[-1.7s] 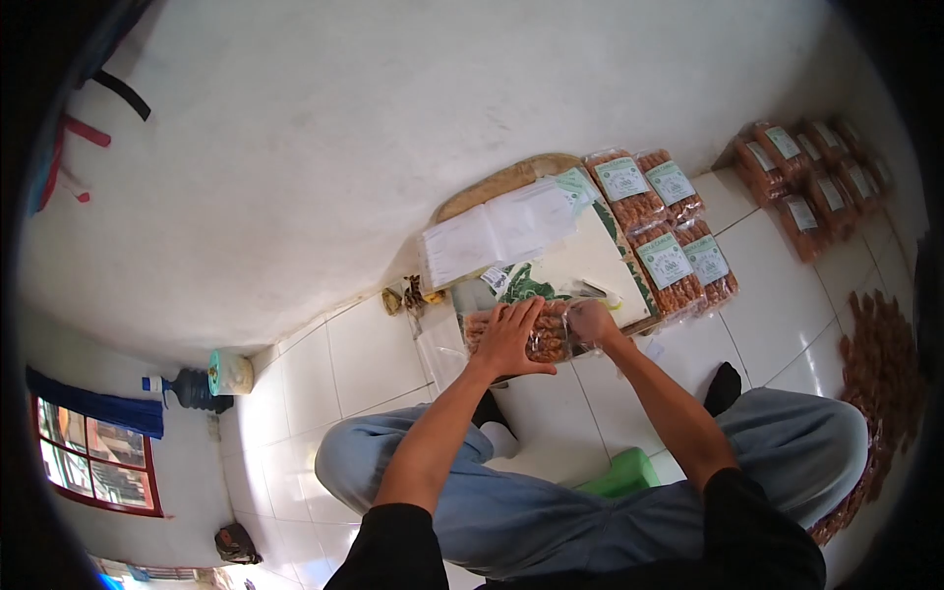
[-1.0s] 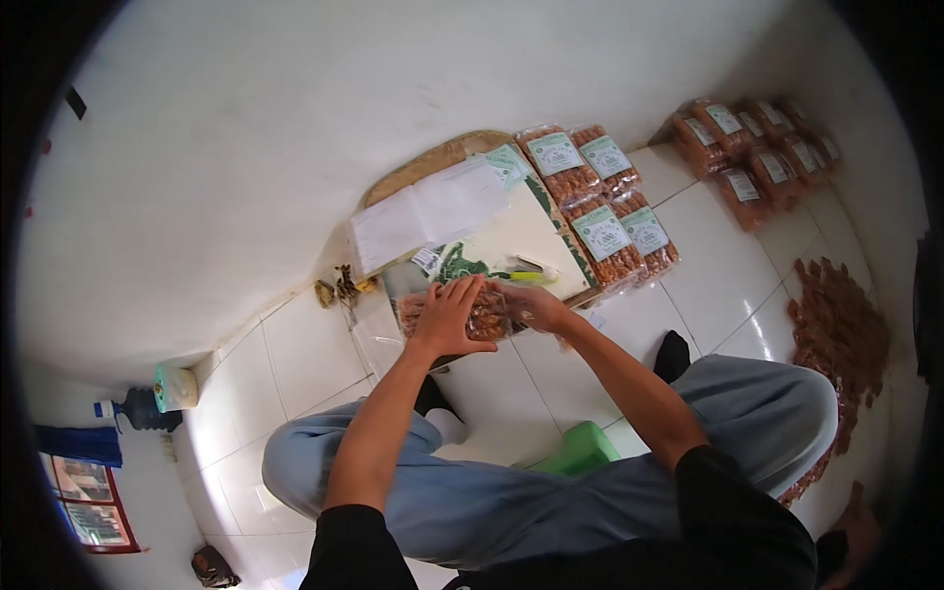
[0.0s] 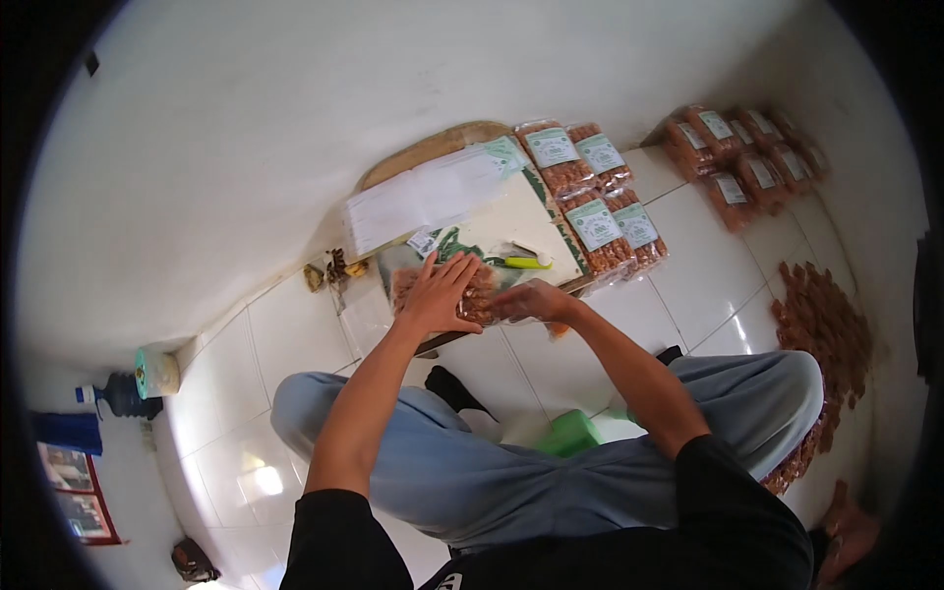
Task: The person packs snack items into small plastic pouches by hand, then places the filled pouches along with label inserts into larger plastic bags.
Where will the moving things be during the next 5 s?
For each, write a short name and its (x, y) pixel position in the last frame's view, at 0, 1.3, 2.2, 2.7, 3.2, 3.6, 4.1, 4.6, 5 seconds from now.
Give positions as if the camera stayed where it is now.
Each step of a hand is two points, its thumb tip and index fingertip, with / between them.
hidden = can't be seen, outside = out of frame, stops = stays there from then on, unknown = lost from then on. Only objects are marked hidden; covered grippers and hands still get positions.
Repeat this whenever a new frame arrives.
green and white paper label: (501, 156) (501, 156) (500, 151) (511, 138) (475, 186) (502, 214) (585, 237) (564, 299) (530, 306)
left hand: (477, 328)/(471, 255) (481, 305)/(458, 258) (486, 320)/(463, 262) (475, 303)/(450, 253) (456, 192)/(469, 197) (482, 209)/(491, 215) (520, 250)/(499, 257) (573, 341)/(542, 347) (553, 336)/(540, 351)
right hand: (505, 313)/(496, 306) (549, 179)/(551, 181) (509, 148)/(518, 144) (527, 127)/(527, 124) (502, 164)/(508, 168) (574, 161)/(575, 161) (585, 230)/(589, 222) (572, 293)/(567, 288) (541, 299)/(532, 297)

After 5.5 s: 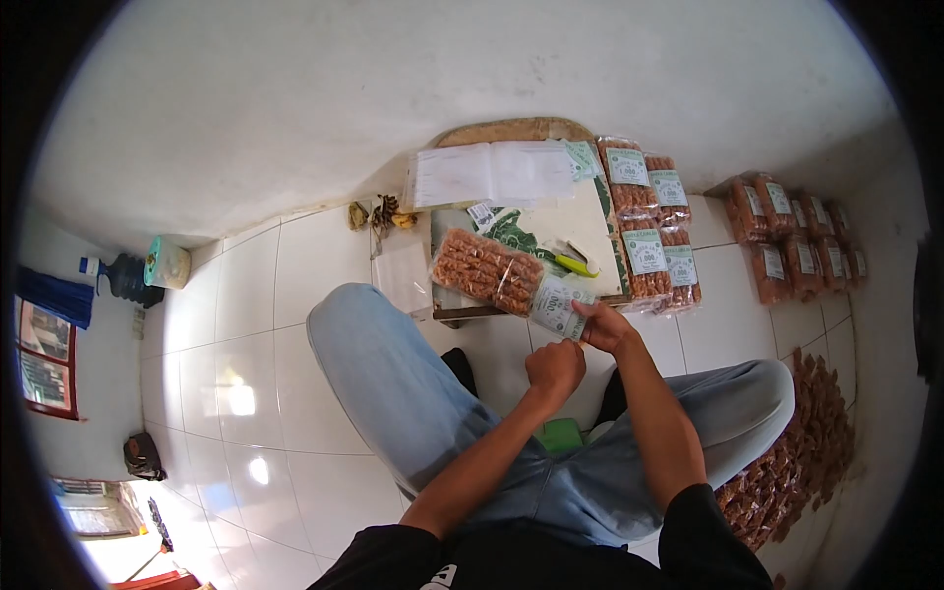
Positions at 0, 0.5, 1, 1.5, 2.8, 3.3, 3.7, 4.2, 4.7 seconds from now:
green and white paper label: (562, 307) (557, 303) (538, 295) (526, 290) (502, 284) (503, 287) (502, 283) (497, 281) (494, 280)
left hand: (573, 345)/(566, 357) (573, 348)/(566, 360) (573, 350)/(566, 361) (527, 347)/(519, 330) (486, 273)/(462, 226) (480, 267)/(464, 225) (481, 267)/(464, 227) (477, 259)/(468, 224) (473, 253)/(476, 229)
right hand: (574, 300)/(561, 294) (570, 295)/(552, 290) (545, 290)/(541, 285) (553, 278)/(539, 301) (538, 315)/(506, 294) (543, 320)/(505, 303) (529, 313)/(501, 290) (541, 310)/(510, 287) (529, 312)/(503, 284)

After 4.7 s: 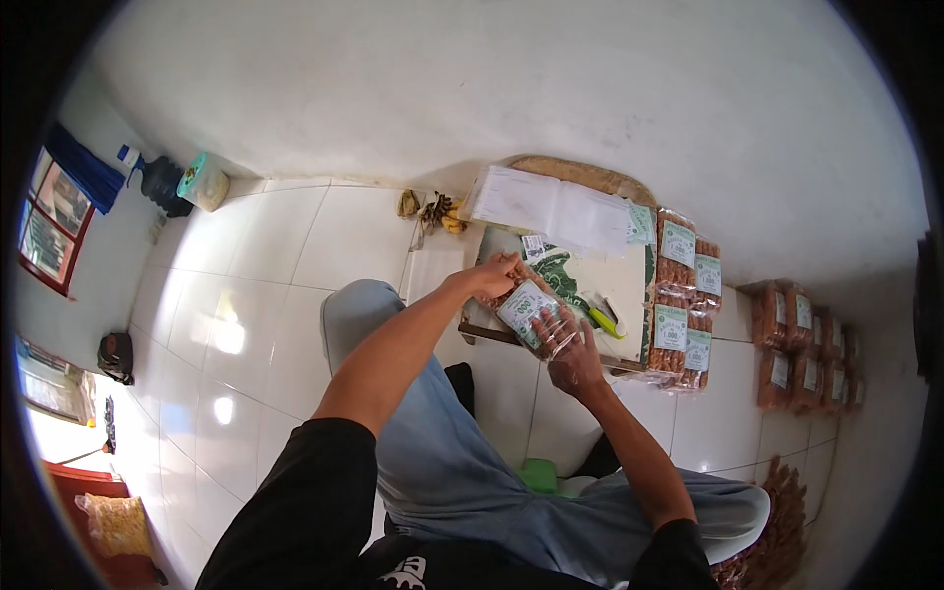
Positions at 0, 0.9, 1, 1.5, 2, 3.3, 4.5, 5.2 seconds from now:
clear plastic bag of brown snack pouches: (528, 308) (527, 307) (526, 306) (527, 308) (530, 307) (561, 332) (536, 275) (577, 272)
green and white paper label: (529, 313) (530, 312) (530, 312) (527, 309) (527, 302) (559, 330) hidden hidden
left hand: (515, 280)/(523, 258) (509, 278)/(519, 257) (522, 273)/(528, 274) (516, 272)/(520, 272) (510, 285)/(515, 253) (550, 339)/(570, 284) (539, 321)/(499, 240) (578, 302)/(569, 267)
right hand: (551, 353)/(537, 319) (550, 355)/(542, 320) (549, 355)/(541, 318) (558, 358)/(543, 325) (556, 352)/(548, 321) (604, 392)/(601, 356) (586, 220)/(582, 219) (644, 203)/(644, 197)

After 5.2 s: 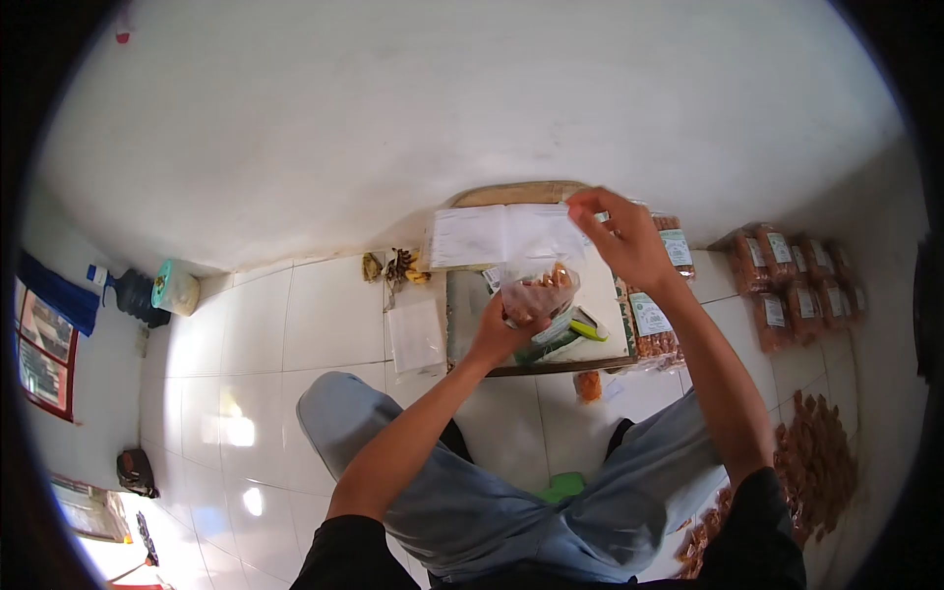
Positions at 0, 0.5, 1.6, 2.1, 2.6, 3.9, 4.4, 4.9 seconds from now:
left hand: (547, 324)/(531, 291) (557, 324)/(534, 293) (560, 326)/(538, 292) (555, 321)/(539, 287) (547, 319)/(539, 300) (539, 329)/(504, 283) (533, 327)/(498, 295) (532, 332)/(503, 292)
right hand: (576, 216)/(576, 209) (564, 268)/(572, 270) (552, 299)/(580, 286) (569, 290)/(577, 264) (577, 293)/(577, 281) (606, 283)/(602, 255) (598, 334)/(565, 291) (569, 334)/(549, 300)

